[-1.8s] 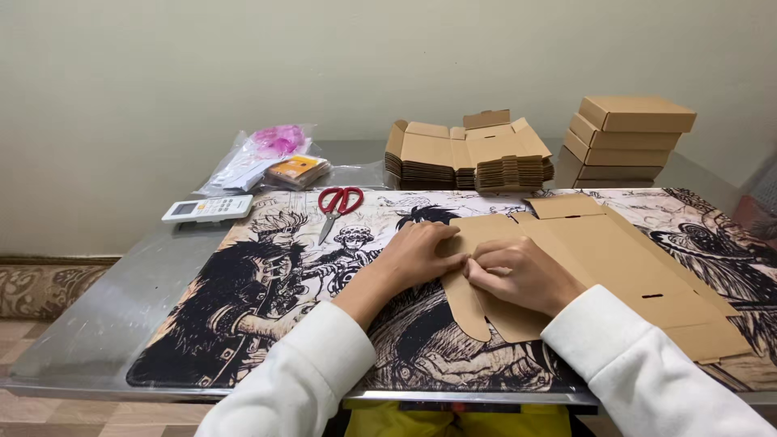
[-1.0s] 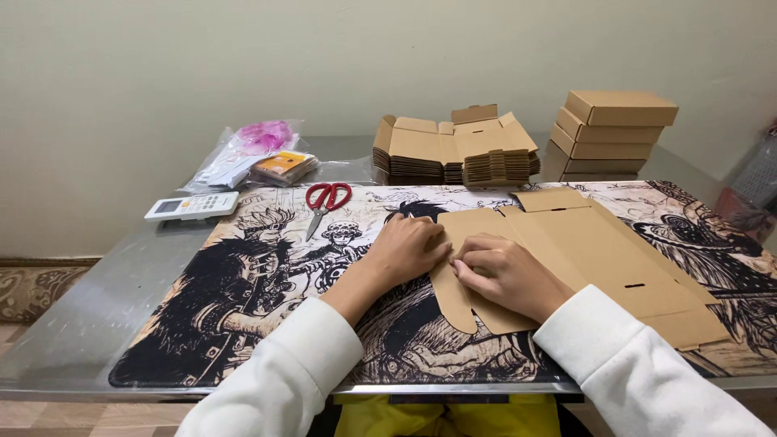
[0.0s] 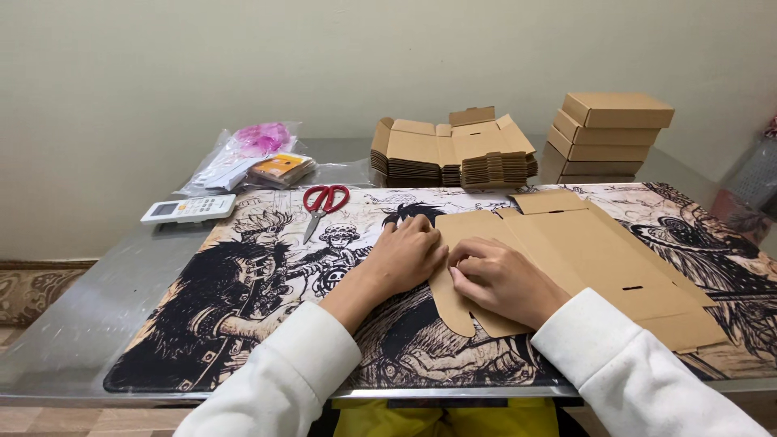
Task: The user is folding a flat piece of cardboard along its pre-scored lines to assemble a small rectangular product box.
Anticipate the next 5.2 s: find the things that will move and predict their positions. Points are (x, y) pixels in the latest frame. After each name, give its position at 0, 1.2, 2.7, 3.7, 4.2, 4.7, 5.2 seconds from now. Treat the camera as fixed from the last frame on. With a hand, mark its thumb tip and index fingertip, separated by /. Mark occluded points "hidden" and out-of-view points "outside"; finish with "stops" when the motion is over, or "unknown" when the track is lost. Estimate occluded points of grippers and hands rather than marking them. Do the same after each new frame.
flat brown cardboard box blank: (552, 263) (554, 263) (552, 258) (532, 272) (527, 270) (511, 272) (508, 272)
left hand: (444, 251)/(435, 247) (462, 283)/(443, 239) (455, 258)/(447, 254) (438, 242)/(429, 246) (430, 246)/(434, 230) (430, 244)/(427, 241) (431, 245)/(435, 238)
right hand: (450, 273)/(467, 284) (458, 294)/(487, 316) (449, 237)/(439, 228) (451, 242)/(446, 241) (459, 234)/(453, 231) (441, 241)/(442, 243) (447, 234)/(450, 236)

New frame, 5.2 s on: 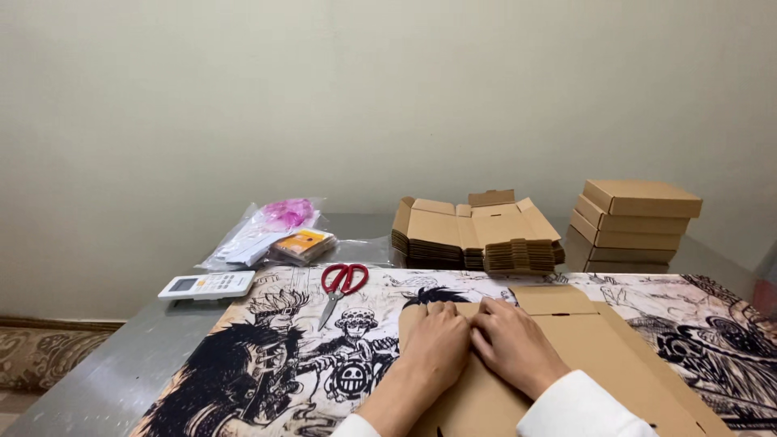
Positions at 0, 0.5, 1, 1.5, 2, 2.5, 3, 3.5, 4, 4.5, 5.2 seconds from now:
left hand: (455, 339)/(459, 331) (478, 331)/(467, 324) (481, 334)/(471, 332) (484, 335)/(473, 336) (484, 340)/(473, 339) (501, 338)/(488, 340) (493, 338)/(482, 339) (495, 338)/(488, 339) (499, 339)/(489, 340) (503, 343)/(498, 339) (511, 346)/(504, 344)
right hand: (473, 330)/(476, 331) (485, 330)/(486, 330) (494, 338)/(486, 333) (497, 332)/(495, 333) (509, 330)/(503, 335) (511, 330)/(507, 335) (506, 334)/(503, 339) (515, 332)/(499, 332) (521, 329)/(510, 332) (525, 325)/(517, 332) (531, 327)/(525, 333)

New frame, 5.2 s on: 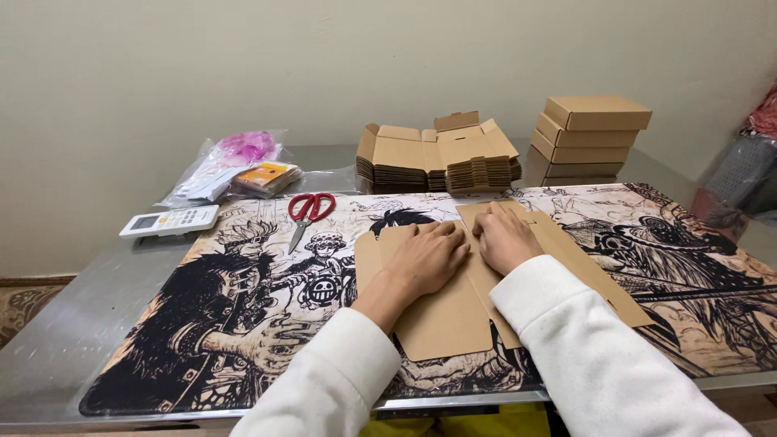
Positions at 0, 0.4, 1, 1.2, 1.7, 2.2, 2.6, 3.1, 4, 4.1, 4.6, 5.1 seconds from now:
flat brown cardboard box blank: (488, 282) (488, 282) (487, 280) (485, 283) (476, 288) (477, 287) (467, 287) (449, 281) stops
left hand: (465, 248)/(460, 248) (466, 248)/(461, 246) (465, 248)/(463, 239) (461, 251)/(460, 245) (468, 255)/(460, 255) (473, 256)/(466, 248) (462, 255)/(459, 248) (453, 238)/(442, 237) (459, 246)/(452, 249) (458, 245)/(452, 250) (458, 245)/(452, 254) (464, 245)/(458, 242)
right hand: (485, 233)/(480, 239) (490, 229)/(486, 240) (497, 224)/(492, 238) (490, 227)/(491, 229) (496, 230)/(495, 246) (512, 232)/(515, 237) (507, 235)/(503, 241) (496, 235)/(494, 241) (488, 235)/(485, 243) (488, 235)/(487, 243) (490, 233)/(494, 234) (481, 228)/(485, 229)

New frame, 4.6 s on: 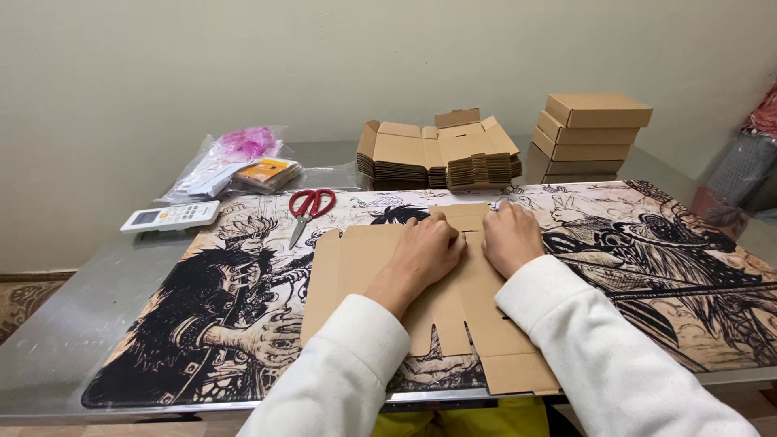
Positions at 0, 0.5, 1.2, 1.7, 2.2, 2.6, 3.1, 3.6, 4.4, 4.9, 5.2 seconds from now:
left hand: (460, 240)/(453, 249) (466, 241)/(459, 238) (465, 240)/(460, 230) (466, 242)/(454, 224) (465, 241)/(453, 227) (465, 240)/(453, 228) (463, 240)/(454, 225) (461, 240)/(454, 229) (450, 237)/(440, 239) (450, 237)/(438, 241) (443, 234)/(435, 240)
right hand: (491, 229)/(495, 230) (482, 225)/(487, 226) (484, 223)/(481, 226) (481, 227)/(481, 228) (474, 226)/(471, 230) (469, 228)/(463, 231) (467, 231)/(460, 230) (469, 230)/(463, 227) (464, 232)/(458, 234) (462, 231)/(453, 234) (457, 231)/(449, 235)

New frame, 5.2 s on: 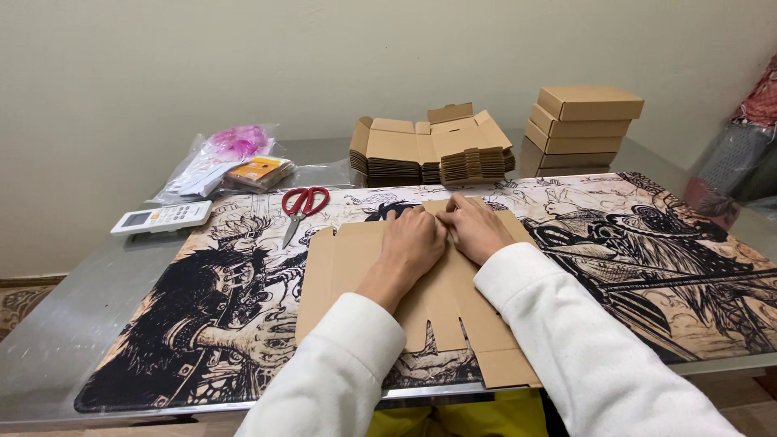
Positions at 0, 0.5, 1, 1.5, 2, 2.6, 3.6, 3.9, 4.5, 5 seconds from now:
right hand: (450, 225)/(442, 229) (450, 231)/(439, 231) (471, 218)/(462, 222) (479, 216)/(476, 221) (481, 225)/(474, 220) (504, 223)/(509, 228) (505, 224)/(512, 228) (503, 223)/(508, 228) (498, 221)/(505, 228) (494, 224)/(499, 227)

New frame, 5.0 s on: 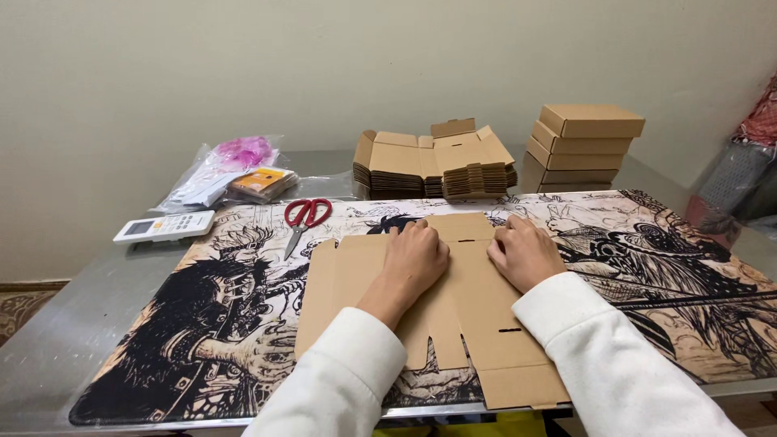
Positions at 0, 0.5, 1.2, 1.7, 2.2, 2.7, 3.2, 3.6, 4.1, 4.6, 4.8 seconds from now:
flat brown cardboard box blank: (444, 288) (445, 287) (444, 288) (444, 289) (460, 281) (462, 272) stops
left hand: (437, 248)/(431, 250) (437, 248)/(431, 249) (454, 246)/(447, 252) (458, 248)/(447, 232) (436, 266)/(432, 240) (392, 282)/(376, 254) (373, 286)/(361, 255) stops
right hand: (495, 242)/(500, 245) (490, 241)/(494, 247) (484, 243)/(488, 248) (472, 242)/(475, 233) (482, 234)/(487, 225) (477, 231)/(487, 228) (460, 259)/(467, 243) (466, 254)/(503, 241) (411, 299)/(426, 263) (471, 273)/(501, 254) (404, 303)/(417, 269)

